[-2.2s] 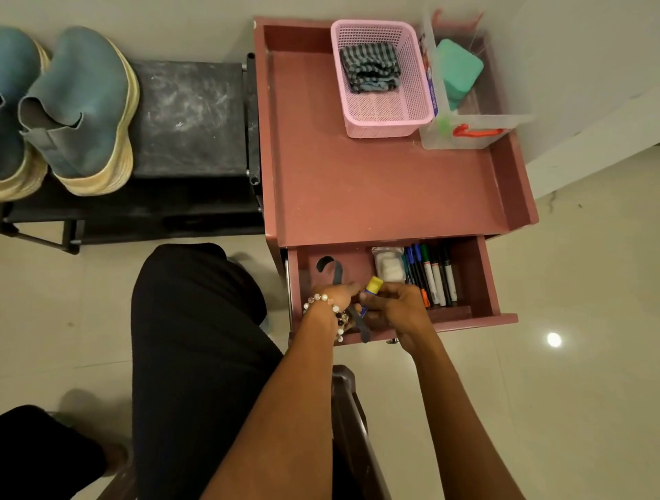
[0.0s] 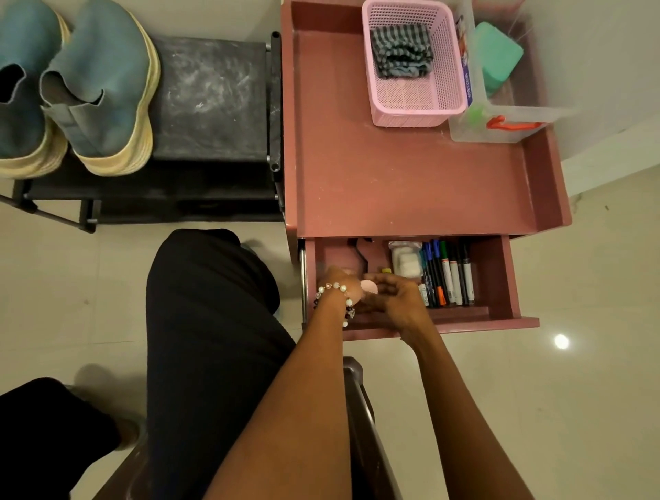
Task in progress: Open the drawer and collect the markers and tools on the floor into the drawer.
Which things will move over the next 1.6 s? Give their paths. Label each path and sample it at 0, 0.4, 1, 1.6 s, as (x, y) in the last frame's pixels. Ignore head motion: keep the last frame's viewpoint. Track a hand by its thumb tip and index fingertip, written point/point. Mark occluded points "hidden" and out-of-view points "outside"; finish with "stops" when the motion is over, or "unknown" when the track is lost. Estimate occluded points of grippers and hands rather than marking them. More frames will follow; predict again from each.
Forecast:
reddish-brown drawer: (412, 287) (412, 287) (412, 287) (412, 265)
wristwatch with dark strap: (367, 283) (354, 271) hidden hidden
right hand: (360, 298)/(364, 279) (353, 280)/(350, 278) (443, 304)/(459, 293) (450, 268)/(459, 288)

